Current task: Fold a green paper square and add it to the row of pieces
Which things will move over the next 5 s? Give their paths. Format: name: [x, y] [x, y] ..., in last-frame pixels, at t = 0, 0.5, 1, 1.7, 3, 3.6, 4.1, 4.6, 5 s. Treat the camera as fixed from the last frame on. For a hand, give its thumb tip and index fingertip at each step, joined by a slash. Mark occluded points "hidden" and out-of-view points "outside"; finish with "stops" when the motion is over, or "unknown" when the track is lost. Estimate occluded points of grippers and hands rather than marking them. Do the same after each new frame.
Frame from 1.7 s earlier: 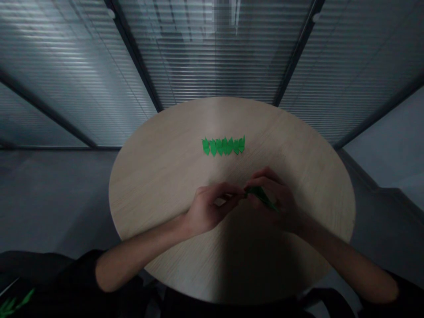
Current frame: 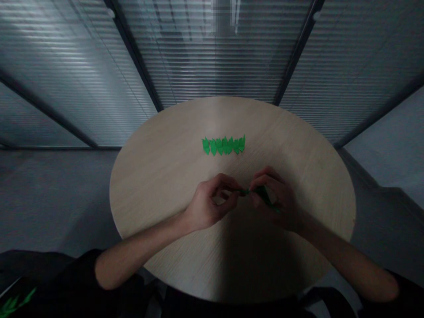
green folded paper: [258, 192] [258, 191] [258, 191] [252, 185] [240, 184] [236, 187] [235, 191] [232, 192] [229, 193]
right hand: [253, 194]/[253, 193] [252, 192]/[253, 191] [252, 193]/[252, 193] [249, 193]/[251, 180] [246, 196]/[244, 190] [248, 193]/[248, 192] stops

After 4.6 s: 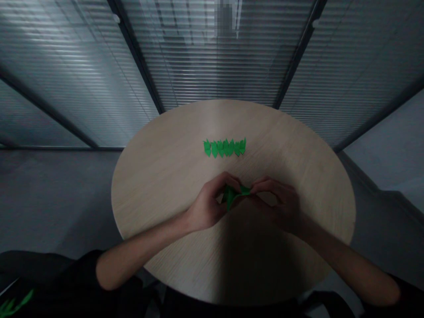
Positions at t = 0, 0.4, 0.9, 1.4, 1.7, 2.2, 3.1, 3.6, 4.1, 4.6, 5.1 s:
right hand: [250, 196]/[251, 197] [249, 196]/[249, 197] [250, 196]/[249, 197] [249, 197]/[249, 196] [247, 198]/[249, 196] [249, 195]/[248, 193] [245, 197]/[245, 195] [245, 194]/[246, 199] [246, 196]/[246, 201] [243, 198]/[243, 202] [242, 197]/[241, 201]

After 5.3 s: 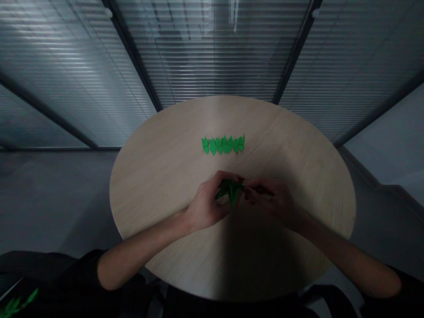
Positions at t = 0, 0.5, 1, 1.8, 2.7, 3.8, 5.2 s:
green folded paper: [231, 190] [235, 190] [240, 190] [243, 189] [244, 191] [244, 190] [246, 196]
left hand: [237, 199]/[237, 183] [236, 199]/[241, 181] [238, 201]/[246, 179] [243, 204]/[246, 179] [233, 185]/[233, 182] [236, 191]/[241, 190] [237, 189]/[236, 187]
right hand: [244, 190]/[243, 196] [243, 190]/[242, 194] [242, 191]/[239, 191] [244, 189]/[242, 193] [251, 192]/[243, 177] [251, 193]/[247, 188] [249, 193]/[246, 196]

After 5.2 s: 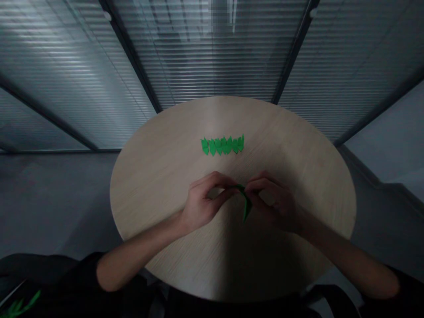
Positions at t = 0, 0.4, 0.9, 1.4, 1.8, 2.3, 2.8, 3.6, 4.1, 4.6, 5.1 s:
left hand: [236, 190]/[235, 188] [234, 190]/[234, 189] [232, 196]/[239, 195] [231, 197]/[239, 195] [232, 198]/[240, 195] [232, 197]/[240, 195] [233, 199]/[240, 198] [231, 196]/[238, 195] [232, 197]/[238, 197] [232, 196]/[238, 196] [234, 194]/[236, 190]

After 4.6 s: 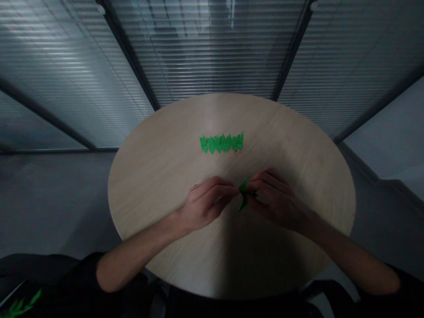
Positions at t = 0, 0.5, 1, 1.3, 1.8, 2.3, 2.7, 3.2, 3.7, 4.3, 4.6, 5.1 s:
green folded paper: [244, 193] [243, 191] [243, 190] [243, 180] [240, 185] [238, 186] [240, 186] [239, 190] [239, 189] [241, 189] [242, 188] [243, 186]
left hand: [232, 195]/[238, 195] [233, 193]/[235, 189] [233, 192]/[237, 188] [230, 188]/[230, 186] [233, 195]/[235, 182] [231, 192]/[234, 184] [231, 194]/[235, 188] [234, 196]/[237, 188] [234, 197]/[235, 185] [232, 199]/[237, 187] [231, 196]/[236, 188] [230, 191]/[234, 190]
right hand: [247, 193]/[246, 196] [247, 191]/[243, 192] [247, 190]/[242, 192] [250, 184]/[244, 172] [251, 186]/[245, 184] [252, 188]/[242, 184] [252, 186]/[243, 178] [250, 191]/[240, 186] [249, 190]/[246, 188] [247, 192]/[244, 190] [249, 190]/[244, 191] [251, 189]/[244, 183]

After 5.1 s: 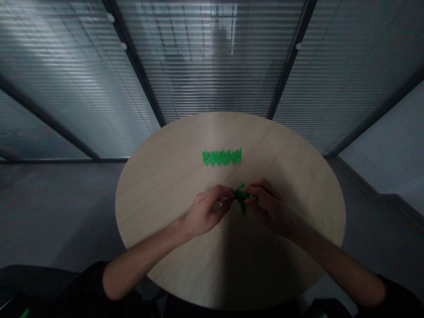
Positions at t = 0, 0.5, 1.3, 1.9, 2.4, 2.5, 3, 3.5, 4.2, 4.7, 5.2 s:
green folded paper: [241, 197] [242, 194] [241, 198] [237, 193] [238, 194] [239, 196] [236, 194] [235, 193] [243, 187] [238, 185] [241, 190]
left hand: [230, 201]/[233, 201] [231, 196]/[230, 194] [241, 205]/[237, 180] [240, 199]/[234, 183] [243, 203]/[236, 180] [243, 203]/[236, 180] [241, 201]/[229, 177] [236, 199]/[225, 176] [233, 201]/[234, 192] [228, 191]/[231, 188] [231, 198]/[238, 194]
right hand: [248, 200]/[242, 194] [248, 190]/[244, 175] [247, 194]/[250, 181] [249, 190]/[242, 184] [245, 193]/[240, 191] [244, 194]/[239, 190] [246, 189]/[243, 189] [242, 193]/[238, 192] [249, 184]/[249, 186] [250, 191]/[250, 186] [248, 197]/[243, 194]

